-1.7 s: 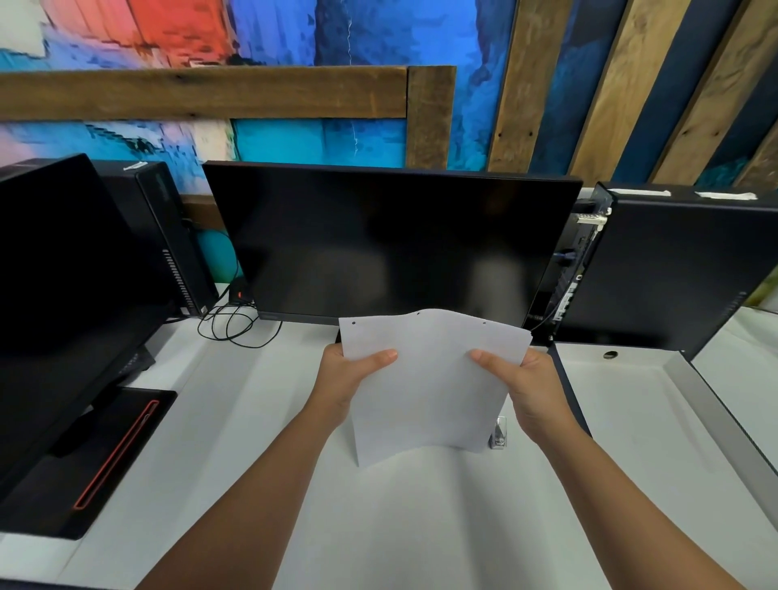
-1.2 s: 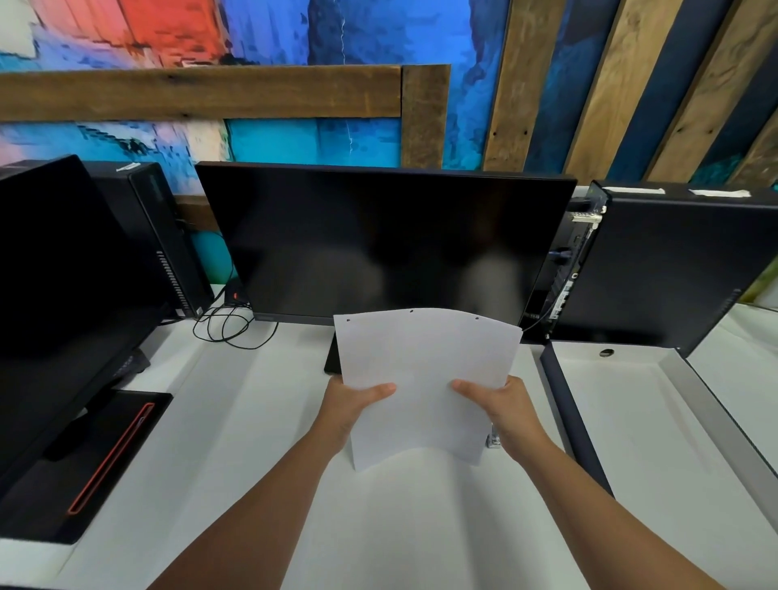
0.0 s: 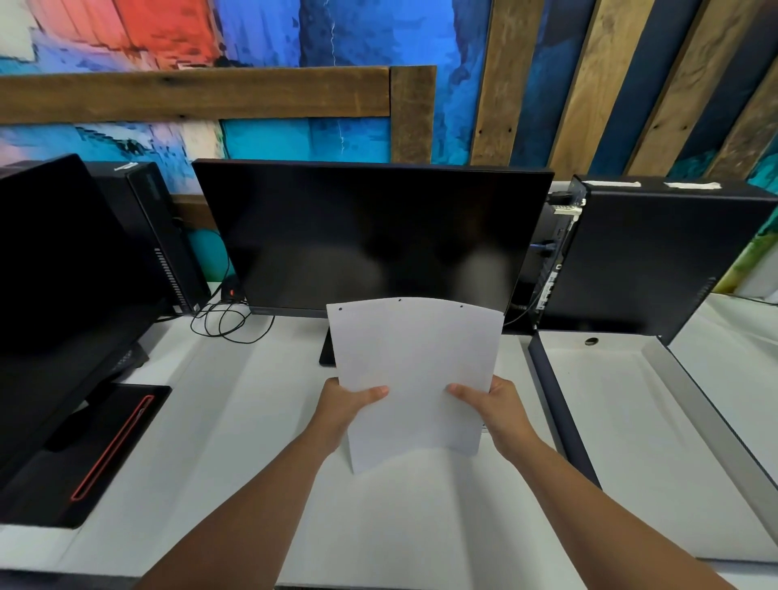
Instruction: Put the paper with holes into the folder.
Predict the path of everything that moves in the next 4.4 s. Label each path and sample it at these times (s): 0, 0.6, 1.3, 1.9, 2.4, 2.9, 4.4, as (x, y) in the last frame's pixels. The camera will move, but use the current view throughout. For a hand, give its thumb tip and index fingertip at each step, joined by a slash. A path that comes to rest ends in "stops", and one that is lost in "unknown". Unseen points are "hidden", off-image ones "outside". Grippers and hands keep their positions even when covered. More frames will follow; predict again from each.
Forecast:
white hole-punched paper: (415, 380) (434, 390) (579, 428) (658, 441) (648, 459) (635, 462) (644, 456)
left hand: (389, 391)/(378, 377) (406, 382)/(400, 365) (521, 427)/(529, 418) (603, 447)/(595, 425) (636, 466)/(601, 446) (642, 487)/(597, 444) (444, 428)/(450, 425)
right hand: (449, 388)/(450, 379) (476, 386)/(476, 377) (648, 433)/(646, 428) (733, 441)/(723, 429) (721, 460)/(719, 443) (712, 472)/(699, 455) (495, 418)/(491, 423)

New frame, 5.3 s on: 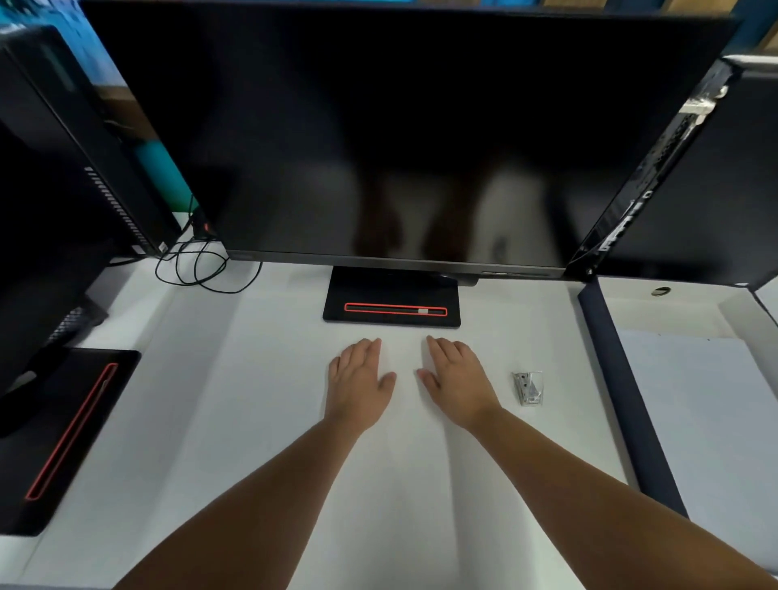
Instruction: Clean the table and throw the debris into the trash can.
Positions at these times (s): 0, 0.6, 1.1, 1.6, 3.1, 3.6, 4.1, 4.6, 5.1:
left hand: (388, 367)/(373, 333) (393, 363)/(379, 323) (388, 370)/(377, 331) (391, 367)/(368, 326) (387, 387)/(381, 347) (402, 389)/(411, 359) (374, 376)/(379, 349) (375, 379)/(379, 347) (353, 372)/(359, 346)
right hand: (420, 367)/(431, 338) (408, 360)/(417, 334) (396, 354)/(404, 324) (388, 358)/(397, 329) (407, 366)/(406, 365) (423, 384)/(416, 354) (391, 387)/(393, 356) (411, 398)/(441, 356) (395, 397)/(401, 356)

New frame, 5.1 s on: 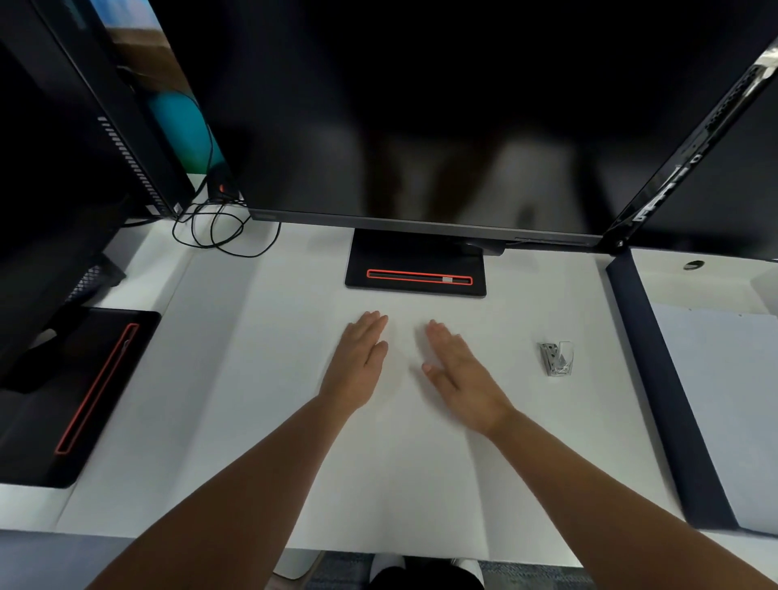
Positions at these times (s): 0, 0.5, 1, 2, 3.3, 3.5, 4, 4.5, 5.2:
small white paper scraps: hidden hidden hidden (398, 383) hidden hidden hidden (383, 374) (364, 379)
left hand: (378, 338)/(383, 313) (372, 345)/(382, 323) (381, 368)/(396, 351) (396, 382)/(401, 379) (377, 364)/(385, 351) (382, 359)/(394, 355) (378, 361)/(387, 348) (388, 354)/(408, 357) (360, 349)/(380, 356)
right hand: (423, 363)/(427, 323) (397, 383)/(395, 339) (410, 383)/(405, 344) (426, 381)/(417, 384) (421, 376)/(411, 375) (405, 371)/(396, 372) (421, 366)/(412, 371) (403, 380)/(388, 389) (443, 389)/(448, 397)

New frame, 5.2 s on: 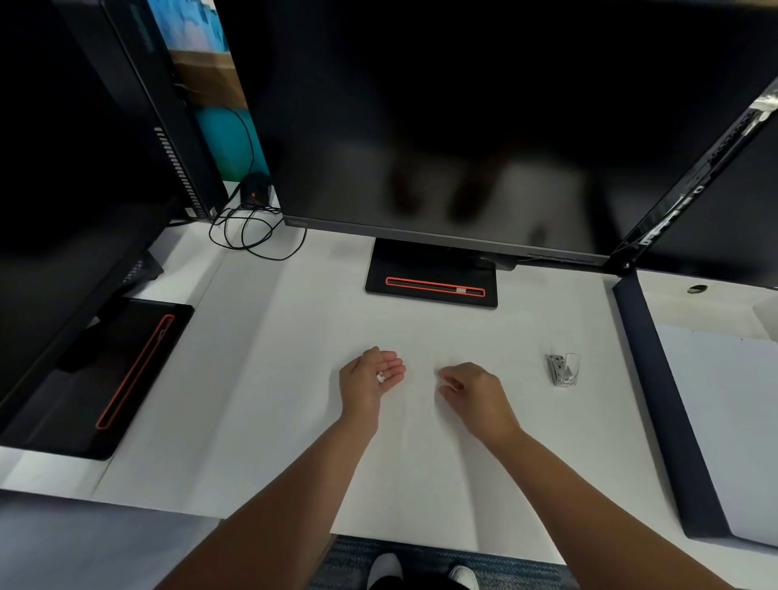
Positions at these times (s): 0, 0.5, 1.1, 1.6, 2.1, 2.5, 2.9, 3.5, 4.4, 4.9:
small white paper scraps: (381, 377) (384, 377) (392, 377) (365, 365) (370, 368) (389, 374) (358, 361) (357, 362) (346, 354) (340, 349)
left hand: (378, 349)/(396, 357) (380, 349)/(400, 356) (388, 351)/(405, 354) (358, 341)/(377, 343) (364, 345)/(383, 348) (385, 353)/(404, 355) (349, 339)/(368, 340) (348, 340)/(367, 342) (370, 344)/(390, 344) (329, 329)/(348, 325)
right hand: (454, 391)/(459, 399) (431, 389)/(428, 395) (403, 370)/(389, 364) (433, 383)/(423, 378) (433, 375)/(425, 381) (403, 364)/(393, 361) (405, 405)/(403, 373) (424, 391)/(411, 385) (374, 352)/(369, 352) (375, 332)/(385, 306)

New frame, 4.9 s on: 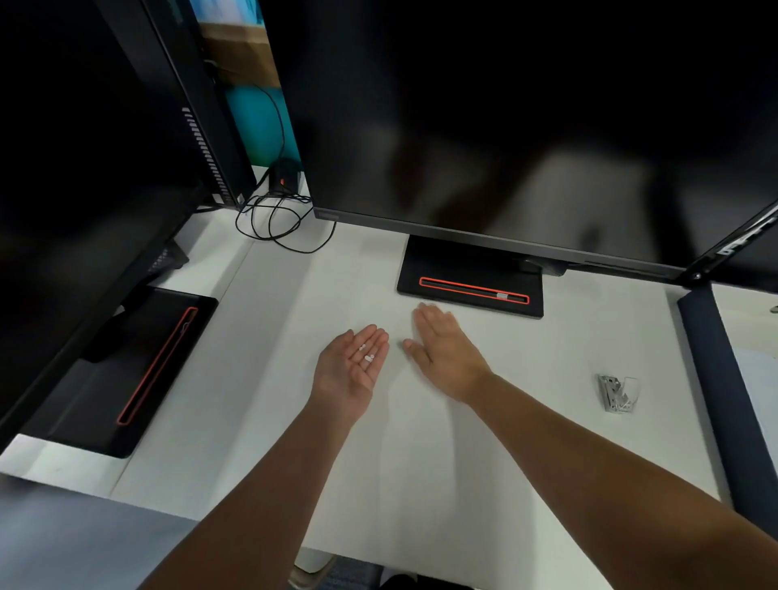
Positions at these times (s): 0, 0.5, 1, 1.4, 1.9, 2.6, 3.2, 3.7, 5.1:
small white paper scraps: (368, 356) (387, 373) (419, 416) (422, 422) (427, 430) (415, 428) (395, 424) (378, 421) (406, 439)
left hand: (358, 334)/(379, 331) (379, 347)/(400, 346) (405, 391)/(430, 388) (424, 402)/(449, 391) (413, 409)/(437, 403) (400, 404)/(425, 397) (395, 405)/(422, 392) (362, 400)/(384, 389) (394, 415)/(418, 406)
right hand: (407, 339)/(418, 309) (450, 409)/(428, 382) (493, 391)/(477, 381) (442, 434)/(431, 440) (521, 427)/(499, 404) (506, 442)/(474, 409) (420, 441)/(410, 443) (456, 423)/(436, 395) (431, 446)/(410, 426)

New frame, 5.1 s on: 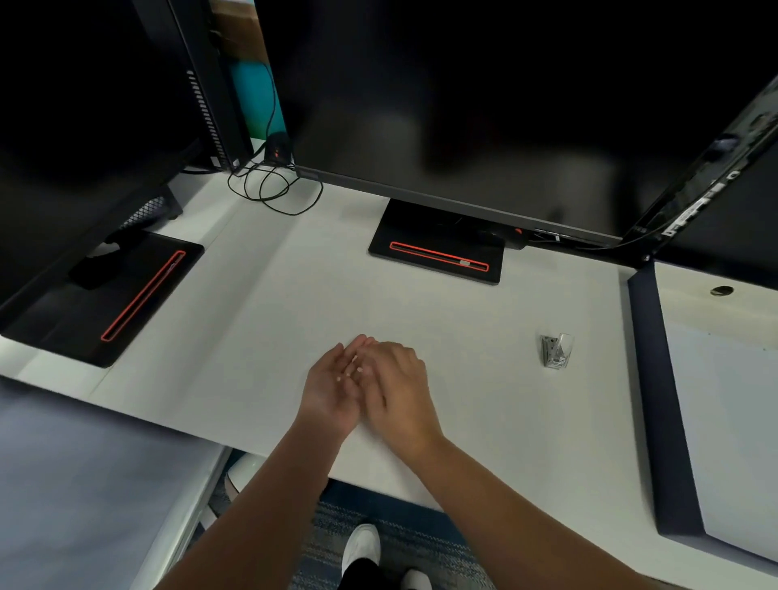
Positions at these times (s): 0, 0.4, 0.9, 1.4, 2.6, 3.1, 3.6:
small white paper scraps: (356, 370) (363, 362) (367, 341) (368, 330) (342, 341) (322, 405) (224, 497)
left hand: (347, 348)/(370, 342) (352, 341)/(374, 335) (357, 321)/(378, 315) (357, 309)/(378, 302) (328, 321)/(349, 314) (318, 370)/(324, 388) (228, 465)/(223, 487)
right hand: (372, 366)/(357, 353) (440, 331)/(467, 304) (427, 291)/(446, 274) (416, 292)/(442, 276) (388, 319)/(381, 315) (344, 396)/(334, 396) (254, 497)/(233, 494)

